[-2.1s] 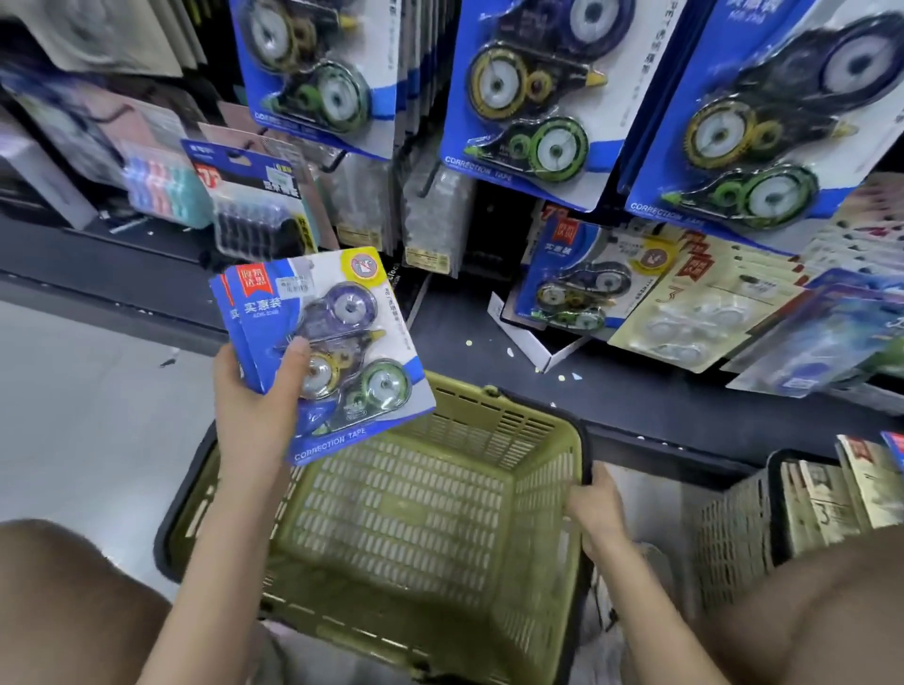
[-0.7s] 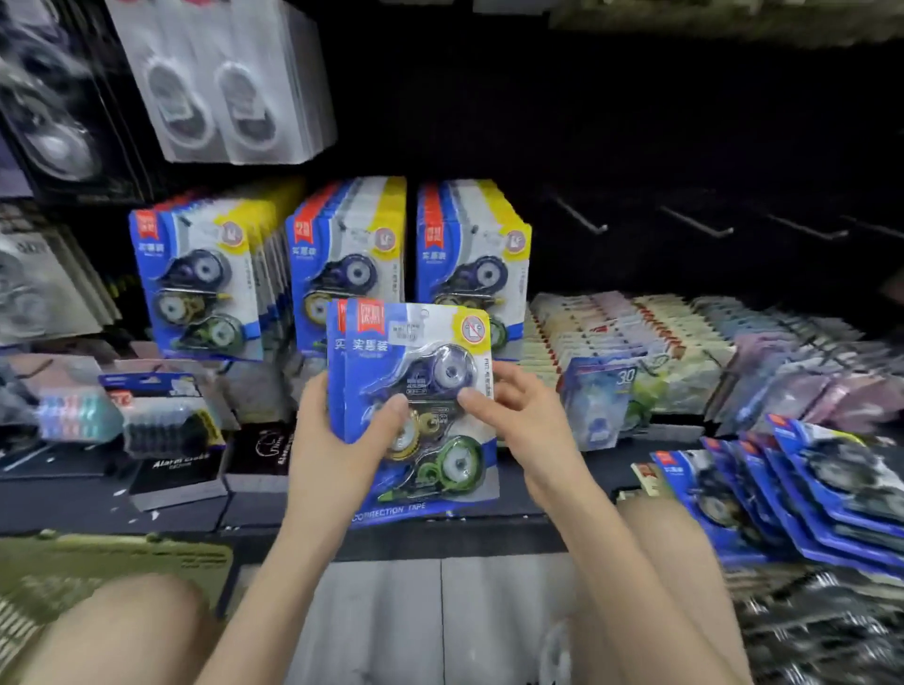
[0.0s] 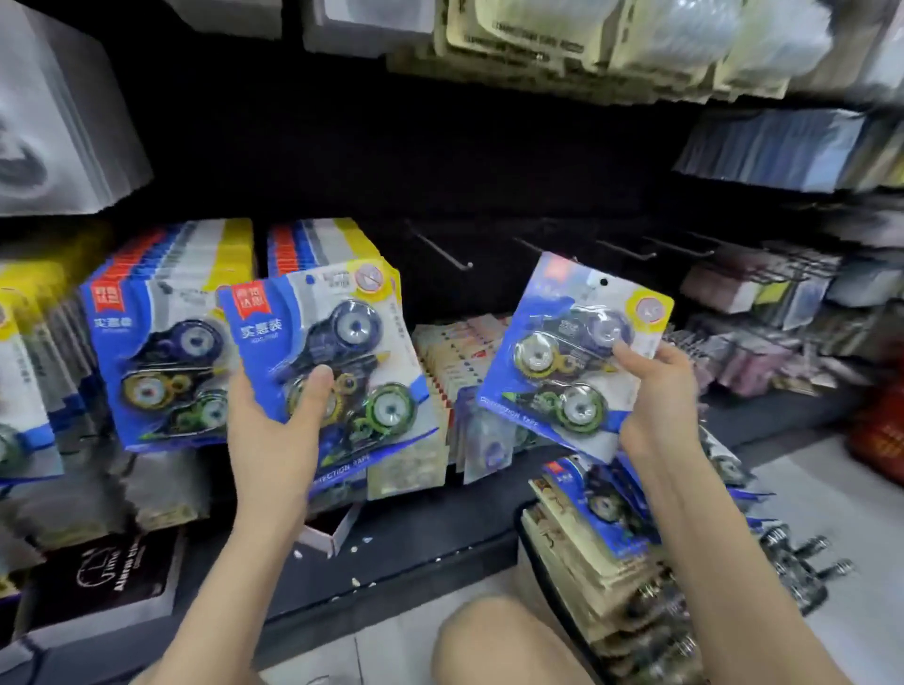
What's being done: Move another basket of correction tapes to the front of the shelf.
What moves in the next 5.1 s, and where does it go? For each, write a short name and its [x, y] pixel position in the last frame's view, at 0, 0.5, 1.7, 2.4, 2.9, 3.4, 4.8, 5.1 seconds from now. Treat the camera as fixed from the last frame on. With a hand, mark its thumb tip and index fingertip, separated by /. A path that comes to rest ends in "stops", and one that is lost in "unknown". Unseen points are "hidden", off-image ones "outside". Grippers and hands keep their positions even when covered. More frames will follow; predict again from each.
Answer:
blue correction tape three-pack: [576, 356] [614, 412] [543, 312] [470, 300] [426, 265] [479, 229] stops
blue correction tape three-pack: [333, 370] [431, 376] [367, 260] [368, 264] [386, 248] [406, 250] [488, 318] [460, 306]
left hand: [325, 369]/[291, 348] [436, 372]/[401, 356] [395, 261]/[336, 258] [380, 264]/[341, 254] [398, 247]/[358, 231] [411, 255]/[377, 232] [376, 320]/[352, 282] [376, 321]/[355, 281]
right hand: [590, 331]/[611, 335] [631, 390]/[652, 375] [532, 287]/[541, 269] [475, 279]/[482, 264] [430, 252]/[433, 249] [500, 201]/[498, 184] [489, 296]/[509, 251] [468, 283]/[485, 248]

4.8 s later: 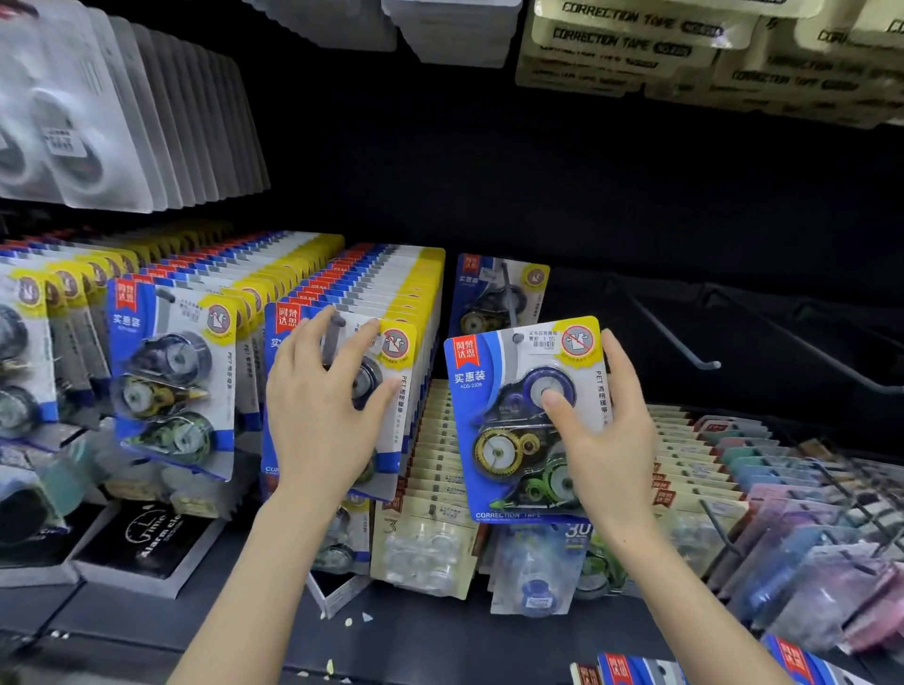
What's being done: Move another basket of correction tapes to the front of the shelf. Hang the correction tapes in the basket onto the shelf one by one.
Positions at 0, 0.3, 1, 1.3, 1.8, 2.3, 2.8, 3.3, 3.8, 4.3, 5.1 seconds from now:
blue correction tape three-pack: [531, 421] [515, 386] [499, 320] stops
blue correction tape three-pack: hidden hidden hidden outside outside outside outside outside outside [559, 604] [517, 494]
left hand: [389, 378]/[367, 326] [387, 380]/[370, 326] [391, 371]/[368, 325] [454, 443]/[430, 414] outside outside outside outside [421, 671]/[389, 665] [594, 653]/[534, 590] [539, 539]/[526, 484]
right hand: [544, 388]/[597, 328] [536, 357]/[578, 314] [548, 341]/[579, 316] [651, 490]/[640, 465] outside outside outside outside outside outside/[664, 627] [643, 677]/[644, 626]

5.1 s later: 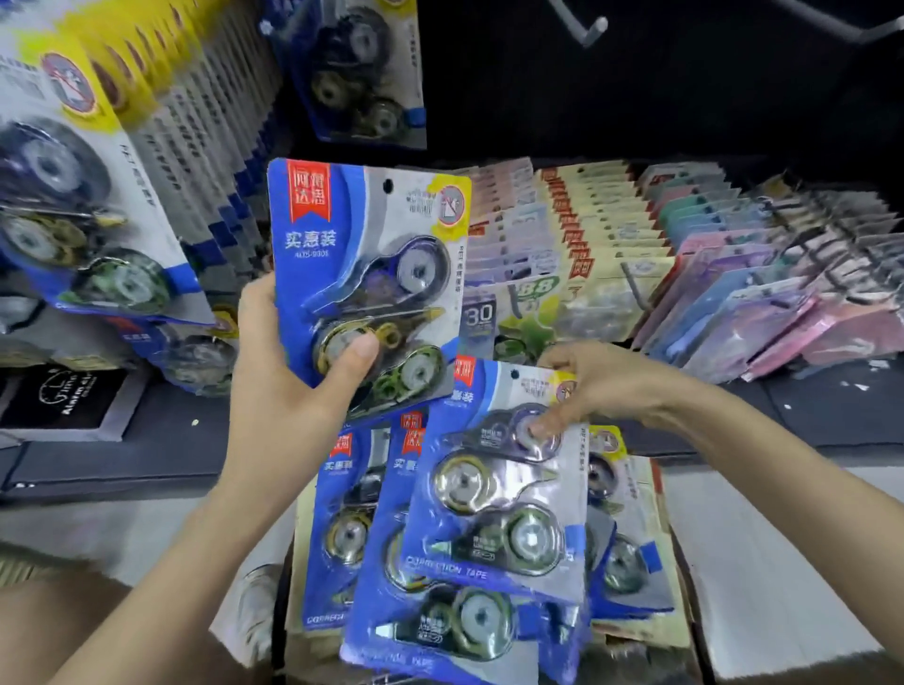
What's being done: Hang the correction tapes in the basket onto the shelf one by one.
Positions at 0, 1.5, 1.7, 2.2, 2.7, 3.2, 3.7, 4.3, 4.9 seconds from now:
blue correction tape three-pack: [370, 290] [256, 245] [114, 189] hidden outside outside outside outside outside
blue correction tape three-pack: [501, 477] [303, 448] [178, 452] hidden hidden hidden hidden outside [198, 112]
blue correction tape three-pack: [438, 607] [463, 525] [474, 479] [257, 206] [260, 146] [299, 11] outside stops
left hand: [371, 336]/[323, 272] [298, 363]/[224, 343] [204, 330]/[104, 317] outside outside outside outside outside outside
right hand: [519, 442]/[532, 397] [492, 493]/[514, 438] [513, 433]/[543, 380] [367, 132]/outside [354, 99]/[377, 11] [372, 13]/outside outside [259, 74]/outside [344, 114]/[360, 19]

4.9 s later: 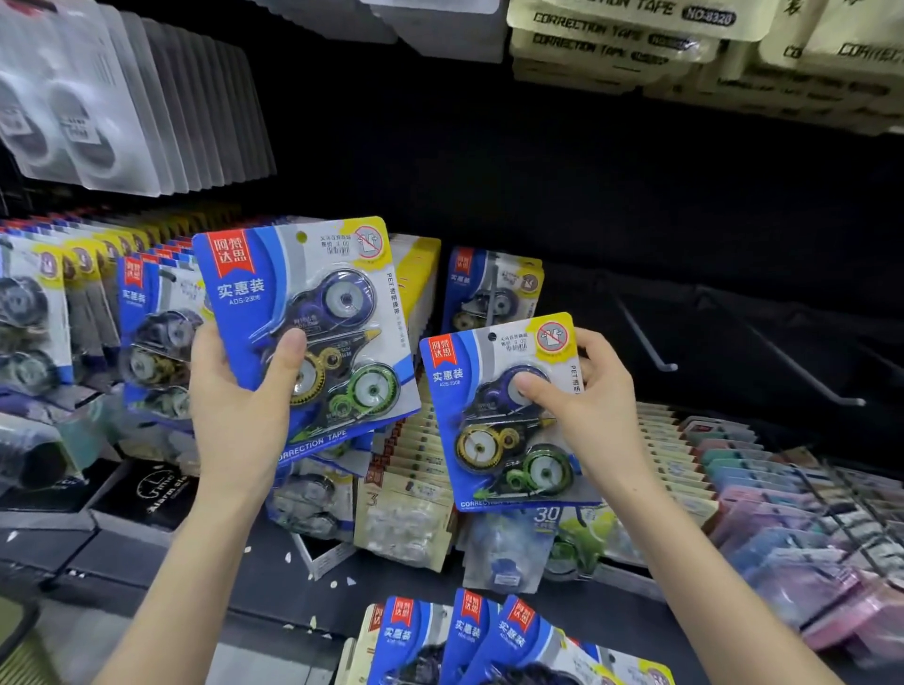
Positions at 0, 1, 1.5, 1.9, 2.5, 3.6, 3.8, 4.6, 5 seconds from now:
blue correction tape three-pack: [314, 336] [316, 329] [334, 333] [438, 396] [492, 404] [488, 312] stops
blue correction tape three-pack: [511, 412] [492, 308] [491, 282] [491, 282] [491, 282] hidden hidden hidden hidden
blue correction tape three-pack: [537, 653] [537, 653] [537, 653] [537, 653] [537, 653] [537, 653] [537, 653] outside [502, 675]
left hand: [296, 326]/[269, 314] [298, 316]/[277, 304] [320, 323]/[296, 309] [387, 379]/[384, 358] [378, 387]/[364, 340] [368, 389]/[359, 336] [368, 391]/[359, 336] outside/[454, 672] outside/[499, 672]
right hand: [516, 377]/[540, 340] [514, 300]/[530, 286] [539, 285]/[560, 267] [461, 365]/[498, 280] [506, 373]/[548, 304] [514, 292]/[527, 296] [524, 299]/[547, 309] outside outside/[607, 612]

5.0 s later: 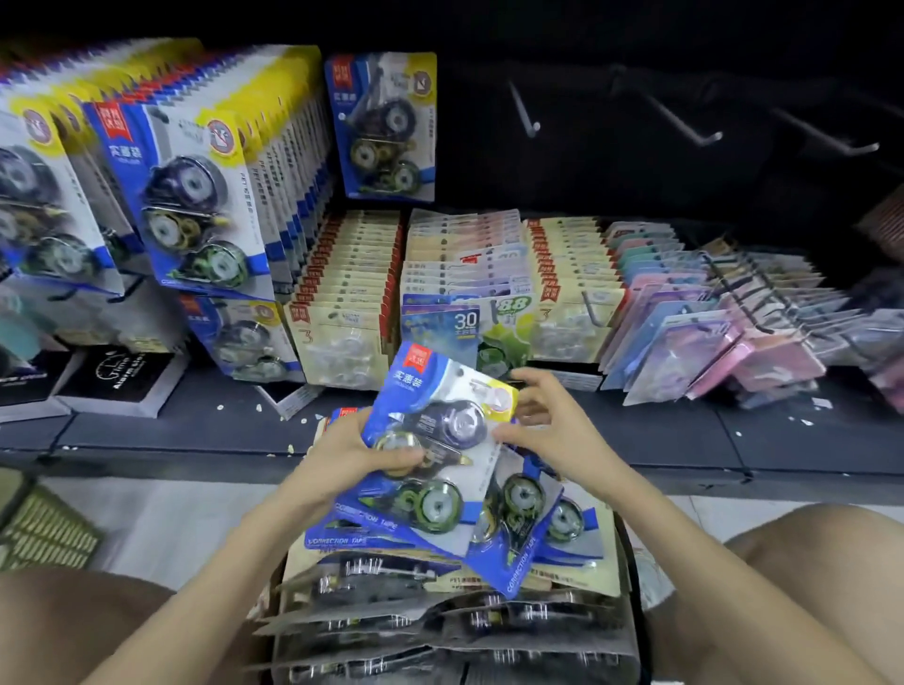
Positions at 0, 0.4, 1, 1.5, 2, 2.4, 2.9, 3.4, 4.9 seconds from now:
blue correction tape three-pack: [435, 445] [333, 375] [325, 386] [319, 346] [282, 345] [243, 272] outside outside [152, 176]
blue correction tape three-pack: [511, 530] [464, 497] [425, 396] [387, 400] [363, 386] [316, 335] [132, 135] [123, 121] [377, 235]
blue correction tape three-pack: [569, 523] [569, 523] [569, 523] [538, 483] [559, 456] [494, 299] [350, 181] [360, 167] [326, 82]
left hand: [426, 459]/[415, 430] [335, 380]/[327, 356] [345, 380]/[346, 363] [360, 379]/[350, 357] [335, 370]/[319, 349] [312, 322]/[274, 293] [111, 122]/[30, 82] [90, 109]/[16, 74] [132, 150]/[131, 154]
right hand: [490, 430]/[506, 377] [464, 479]/[487, 410] [438, 382]/[452, 369] [520, 432]/[577, 395] [554, 417]/[597, 365] [513, 306]/[542, 222] [385, 179]/[422, 64] [391, 149]/[425, 74] [389, 164]/[400, 131]

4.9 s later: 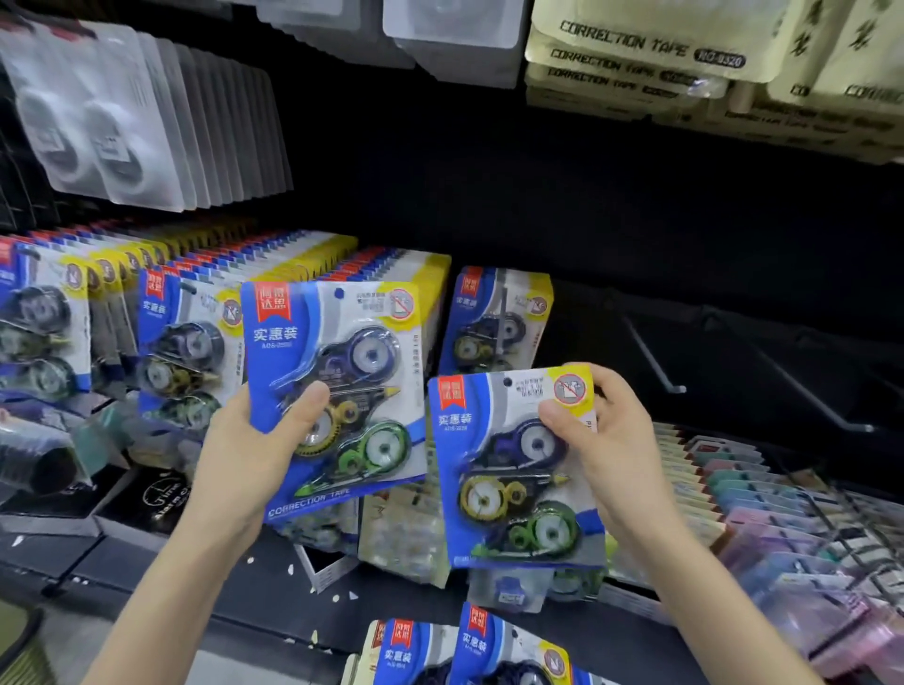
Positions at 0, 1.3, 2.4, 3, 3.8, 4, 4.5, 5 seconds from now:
blue correction tape three-pack: [339, 395] [348, 364] [504, 434] [501, 420] [498, 339] stops
blue correction tape three-pack: [517, 466] [494, 332] [501, 306] [501, 306] hidden hidden hidden hidden
blue correction tape three-pack: [508, 654] [508, 654] [508, 654] [508, 654] [508, 654] [508, 654] [508, 654] outside
left hand: [333, 375]/[320, 366] [335, 356]/[330, 335] [387, 414]/[359, 346] [387, 413]/[368, 356] [389, 404]/[365, 344] [384, 404]/[361, 346] [425, 683]/[396, 644] outside
right hand: [540, 402]/[555, 375] [523, 313]/[548, 319] [529, 400]/[544, 361] [527, 367]/[546, 341] [527, 330]/[555, 326] [552, 390]/[574, 376] outside outside

